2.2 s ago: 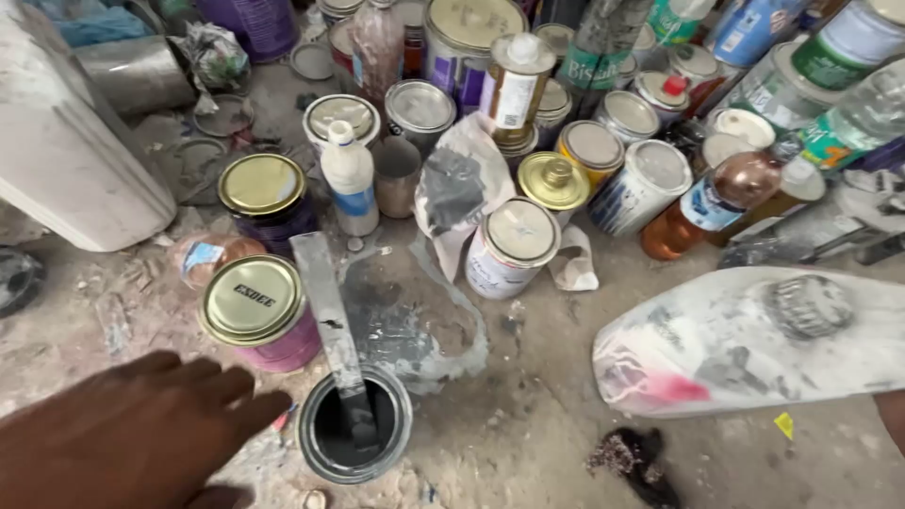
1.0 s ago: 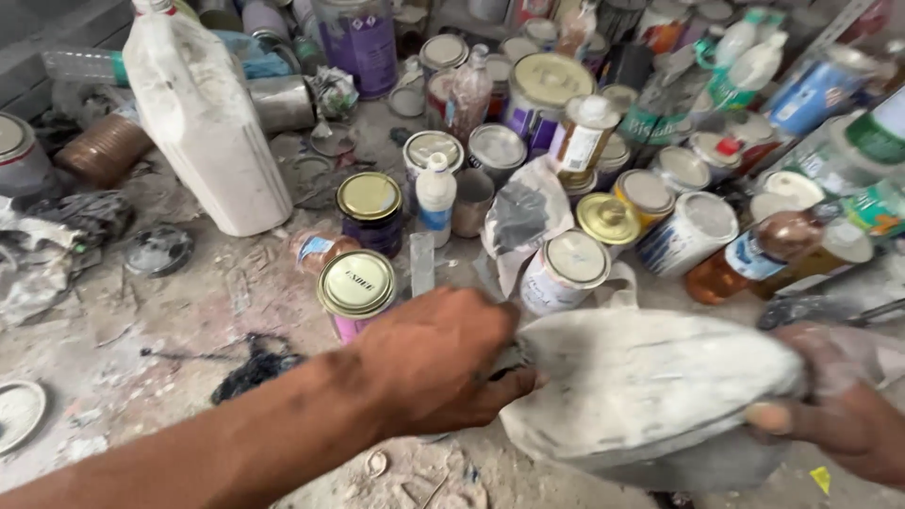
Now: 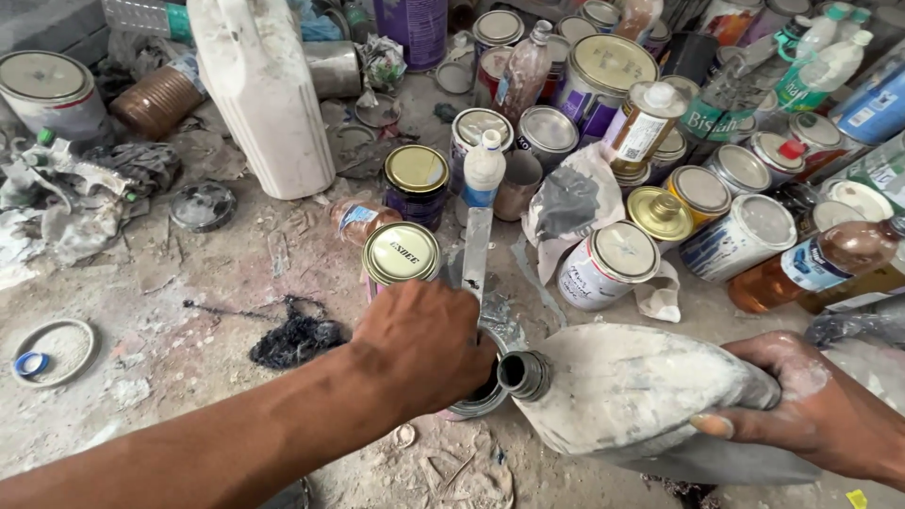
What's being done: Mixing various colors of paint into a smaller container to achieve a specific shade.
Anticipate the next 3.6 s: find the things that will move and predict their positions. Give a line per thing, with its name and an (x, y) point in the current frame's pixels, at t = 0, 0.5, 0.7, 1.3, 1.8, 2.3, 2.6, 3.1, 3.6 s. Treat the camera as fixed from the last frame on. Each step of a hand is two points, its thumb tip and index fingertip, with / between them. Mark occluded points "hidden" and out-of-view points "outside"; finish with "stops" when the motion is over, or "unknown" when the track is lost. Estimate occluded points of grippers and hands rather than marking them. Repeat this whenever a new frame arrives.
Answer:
paint-stained white jerrycan with pink mark: (665, 400) (649, 395) (655, 398) (653, 397) (656, 394) (657, 390) (660, 389) (662, 388) (664, 366)
left hand: (475, 345)/(443, 354) (361, 441)/(360, 411) (345, 469)/(350, 436) outside/(353, 473) (379, 492)/(378, 458) (375, 506)/(373, 470) (375, 507)/(375, 467) (400, 462)/(392, 434) (507, 366)/(531, 321)
right hand: (687, 421)/(702, 391) (634, 419)/(675, 389) (630, 418)/(660, 390) (631, 418)/(670, 381) (638, 411)/(673, 379) (638, 416)/(677, 375) (631, 408)/(674, 358) (631, 411)/(678, 371) (691, 394)/(710, 366)

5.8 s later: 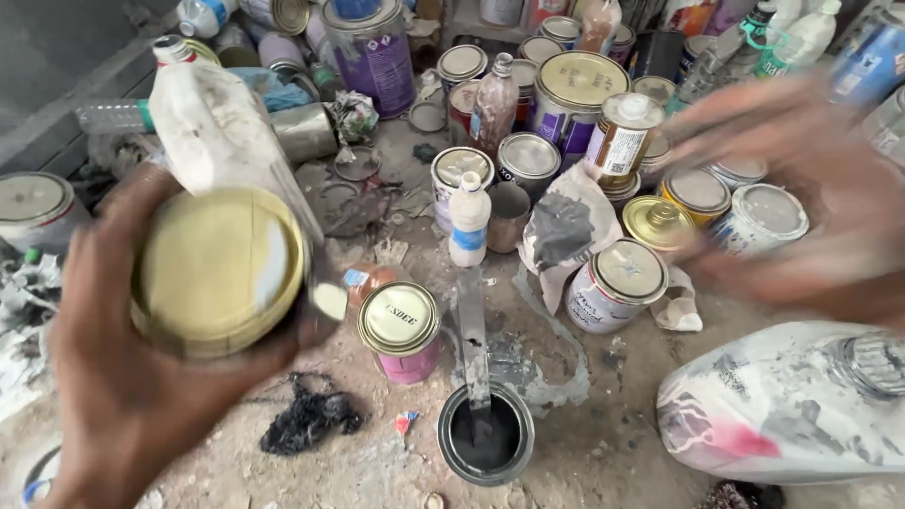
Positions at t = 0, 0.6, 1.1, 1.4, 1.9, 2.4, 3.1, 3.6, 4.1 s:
purple can of black paint: (233, 283) (352, 494) (363, 502) (354, 485) (346, 482) (354, 472) (407, 424) (414, 389) (419, 388)
gold can lid with black underside: (216, 269) (345, 488) (354, 497) (347, 482) (335, 482) outside outside stops
left hand: (321, 324)/(165, 179) outside/(252, 450) outside/(330, 447) outside/(301, 425) (394, 508)/(324, 422) outside/(313, 429) (448, 460)/(386, 361) (455, 429)/(463, 353) (465, 428)/(485, 364)
right hand: (671, 259)/(680, 195) outside/(297, 486) outside/(293, 470) outside/(307, 472) (388, 496)/(291, 498) outside (571, 456)/(581, 459) (592, 470)/(590, 440) (593, 477)/(581, 441)

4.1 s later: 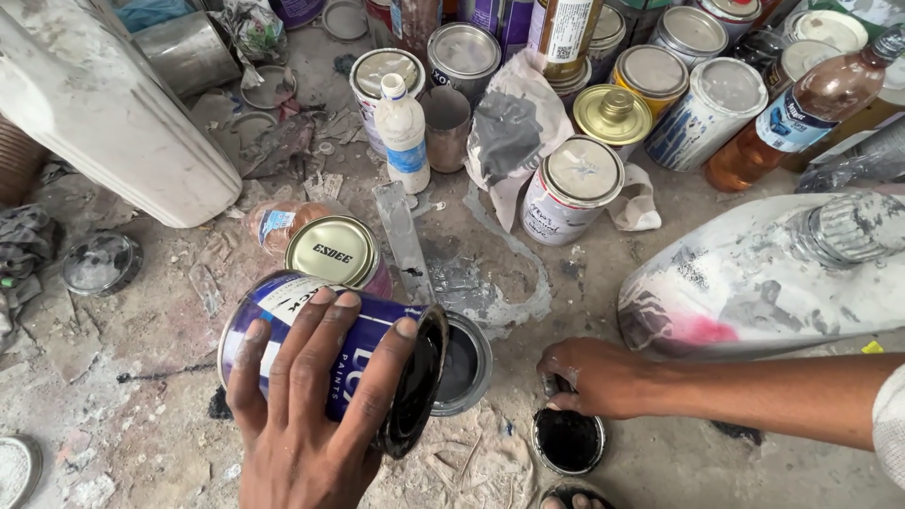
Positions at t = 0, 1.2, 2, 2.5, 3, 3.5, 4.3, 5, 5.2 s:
purple can of black paint: (335, 362) (343, 368) (359, 368) stops
left hand: (397, 398)/(403, 327) (417, 415)/(386, 320) (407, 436)/(351, 308) (406, 433)/(341, 306) (414, 431)/(337, 309) (412, 433)/(341, 315) (420, 432)/(350, 312) (427, 421)/(347, 313) (422, 424)/(338, 313)
right hand: (555, 409)/(542, 373) (551, 412)/(542, 379) (555, 375)/(536, 359) (563, 360)/(538, 347) (529, 367)/(449, 327) (525, 372)/(439, 333) (521, 375)/(441, 331) (522, 384)/(438, 331) (513, 405)/(437, 335)

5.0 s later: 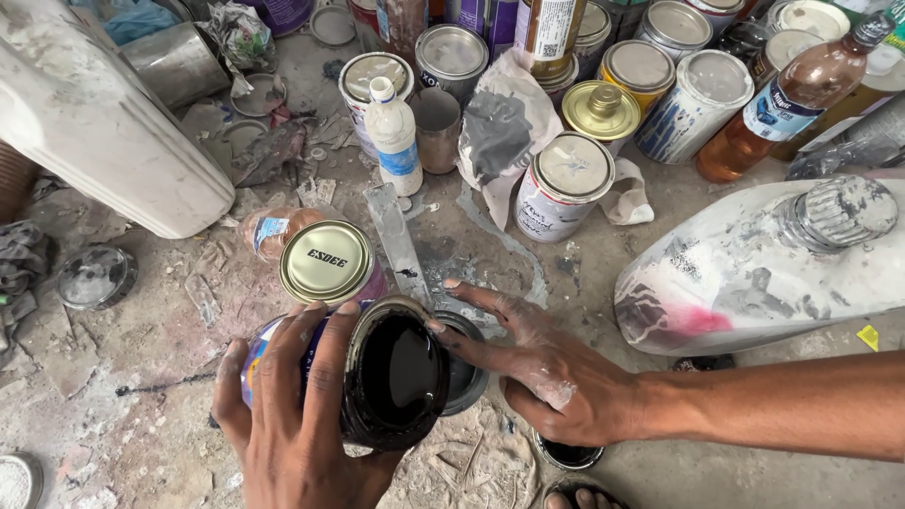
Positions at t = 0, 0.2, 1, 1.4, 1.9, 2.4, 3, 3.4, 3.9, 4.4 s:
left hand: (422, 420)/(338, 312) (418, 423)/(330, 313) (415, 416)/(315, 311) (408, 422)/(315, 310) (411, 418)/(312, 313) (416, 420)/(311, 322) (422, 414)/(337, 321) (413, 413)/(375, 319) (410, 411)/(387, 316) (420, 408)/(363, 312)
right hand: (517, 379)/(431, 328) (508, 401)/(430, 332) (503, 439)/(442, 372) (503, 410)/(451, 374) (516, 395)/(454, 367) (506, 394)/(456, 374) (507, 381)/(458, 321) (516, 384)/(443, 316) (517, 393)/(443, 324) (512, 407)/(440, 326)

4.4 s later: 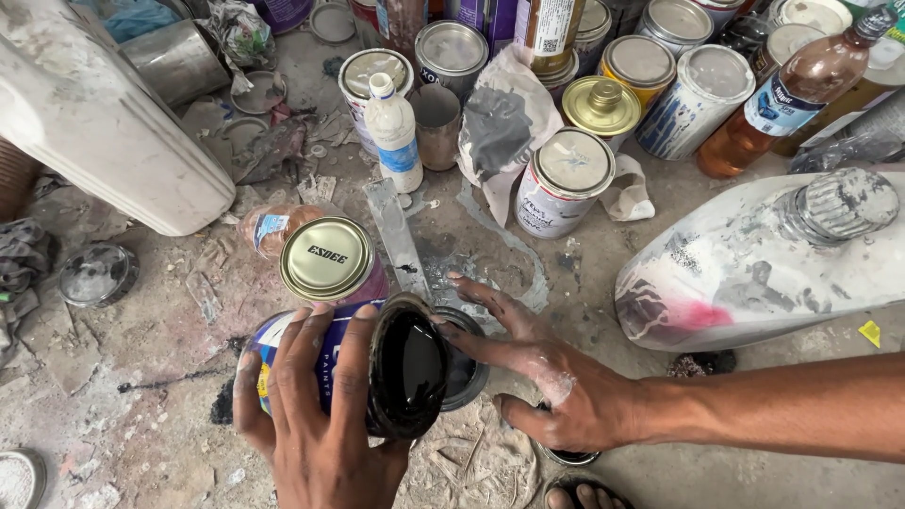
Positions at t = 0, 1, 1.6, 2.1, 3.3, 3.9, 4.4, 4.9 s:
left hand: (417, 408)/(359, 313) (428, 411)/(341, 319) (412, 407)/(332, 320) (404, 411)/(330, 319) (416, 405)/(334, 319) (409, 414)/(324, 320) (407, 418)/(321, 331) (401, 415)/(299, 337)
right hand: (510, 408)/(437, 327) (505, 410)/(431, 336) (502, 419)/(436, 364) (507, 397)/(448, 356) (503, 433)/(434, 358) (507, 390)/(455, 366) (501, 387)/(440, 358) (508, 410)/(478, 376)

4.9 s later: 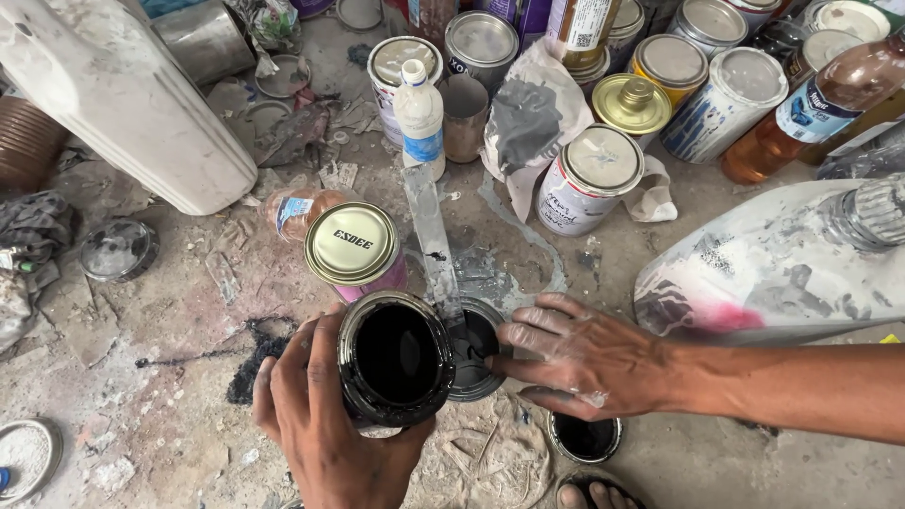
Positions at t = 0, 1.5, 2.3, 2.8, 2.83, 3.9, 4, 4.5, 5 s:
purple can of black paint: (379, 362) (377, 357) (370, 369) (349, 359) (349, 360) (303, 374) (296, 376) (300, 354) (300, 354)
gold can lid with black underside: (584, 434) (584, 434) (584, 434) (584, 434) (584, 434) (584, 434) (584, 434) (591, 410) (535, 360)
left hand: (425, 401)/(330, 317) (432, 369)/(306, 310) (419, 384)/(295, 327) (408, 369)/(272, 318) (409, 372)/(274, 319) (364, 379)/(251, 348) (359, 384)/(245, 350) (352, 403)/(186, 376) (498, 397)/(473, 358)
right hand: (528, 402)/(499, 367) (521, 456)/(451, 329) (508, 369)/(420, 312) (503, 398)/(454, 365) (500, 398)/(448, 364) (587, 283)/(551, 290) (558, 317)/(563, 304) (582, 438)/(575, 374) (600, 367)/(564, 284)

